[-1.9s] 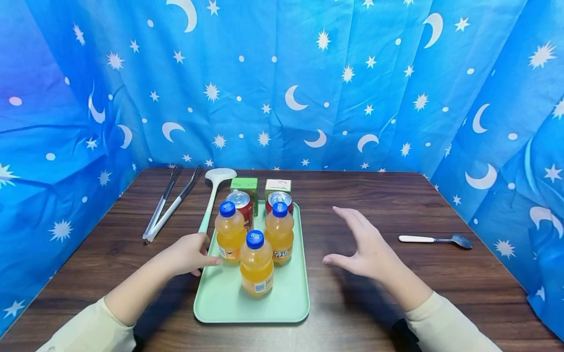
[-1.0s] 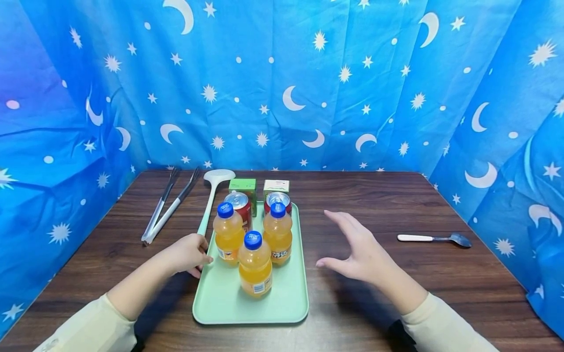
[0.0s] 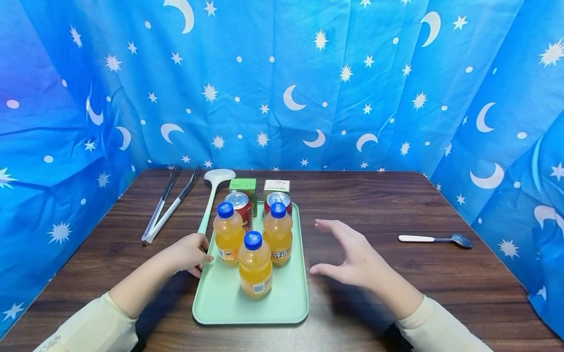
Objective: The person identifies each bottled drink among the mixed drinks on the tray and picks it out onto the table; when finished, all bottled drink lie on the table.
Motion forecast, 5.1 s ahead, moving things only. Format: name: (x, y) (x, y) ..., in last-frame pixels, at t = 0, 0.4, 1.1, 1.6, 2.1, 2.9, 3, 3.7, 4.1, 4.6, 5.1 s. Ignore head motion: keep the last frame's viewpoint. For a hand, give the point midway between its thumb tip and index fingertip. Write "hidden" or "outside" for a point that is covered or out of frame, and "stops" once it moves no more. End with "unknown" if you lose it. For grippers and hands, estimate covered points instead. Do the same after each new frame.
right hand: (318, 245) (316, 248) (310, 254) (309, 255) (302, 258) (294, 259) (292, 259) (286, 259) (282, 261) (275, 259) (270, 260)

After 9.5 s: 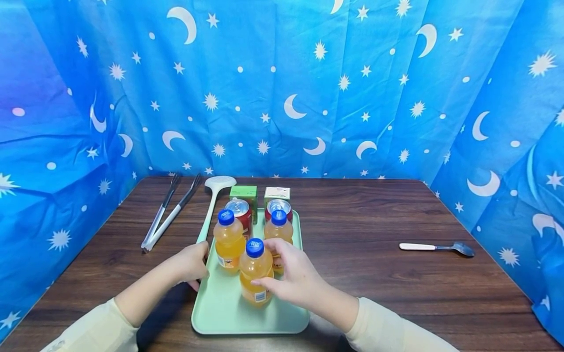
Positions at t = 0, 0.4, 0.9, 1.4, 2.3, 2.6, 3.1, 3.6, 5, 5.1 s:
orange soda bottle with blue cap: (256, 273) (257, 273) (258, 273) (259, 273) (264, 273) (267, 272) (270, 271) (273, 270) (279, 272) (279, 272)
right hand: (260, 263) (260, 262) (261, 263) (264, 263) (268, 265) (271, 263) (273, 261) (275, 259) (282, 261) (283, 261)

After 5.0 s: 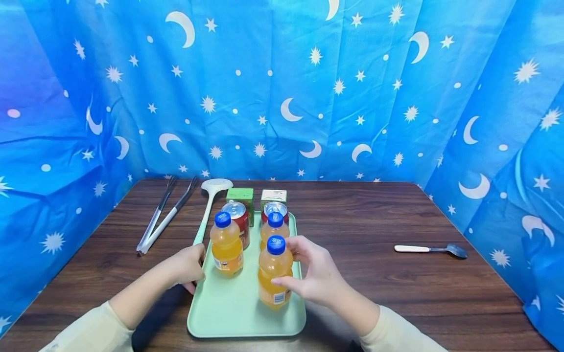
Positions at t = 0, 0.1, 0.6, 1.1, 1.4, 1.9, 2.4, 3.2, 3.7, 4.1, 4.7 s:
orange soda bottle with blue cap: (276, 273) (276, 273) (279, 272) (281, 273) (282, 273) (285, 274) (287, 273) (292, 273) (295, 273) (298, 272) (303, 271)
right hand: (279, 262) (280, 262) (283, 262) (286, 262) (287, 261) (288, 263) (292, 263) (297, 263) (301, 262) (303, 261) (308, 260)

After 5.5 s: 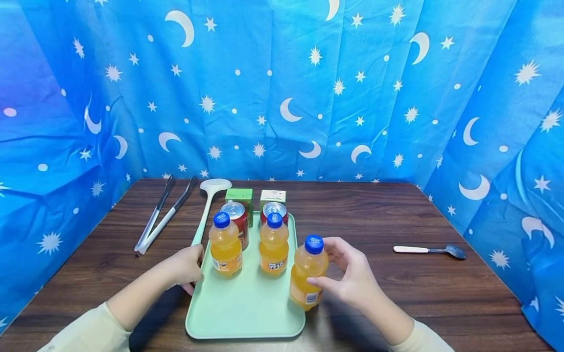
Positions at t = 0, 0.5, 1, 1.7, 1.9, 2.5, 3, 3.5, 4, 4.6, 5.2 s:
orange soda bottle with blue cap: (309, 273) (312, 272) (318, 269) (324, 269) (324, 269) (324, 267) (324, 265) (326, 263) (325, 262) (324, 259) (323, 256)
right hand: (315, 260) (319, 258) (325, 258) (332, 258) (332, 258) (333, 255) (333, 253) (334, 251) (333, 250) (332, 247) (331, 245)

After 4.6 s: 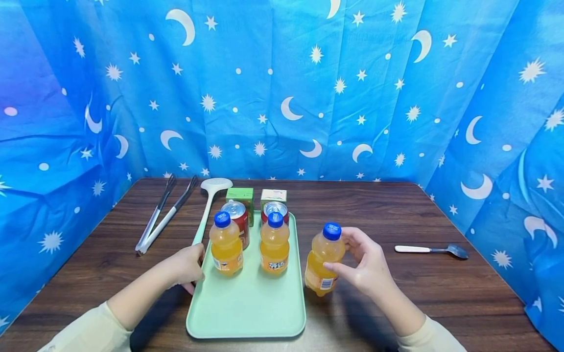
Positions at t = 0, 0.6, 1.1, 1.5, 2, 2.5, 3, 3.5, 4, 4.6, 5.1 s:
orange soda bottle with blue cap: (325, 259) (324, 256) (325, 255) (327, 254) (326, 251) (325, 250) (323, 247) (322, 245) (322, 244) (321, 240) (321, 238)
right hand: (333, 248) (332, 245) (334, 243) (334, 242) (334, 240) (333, 238) (331, 236) (330, 235) (329, 233) (328, 230) (329, 228)

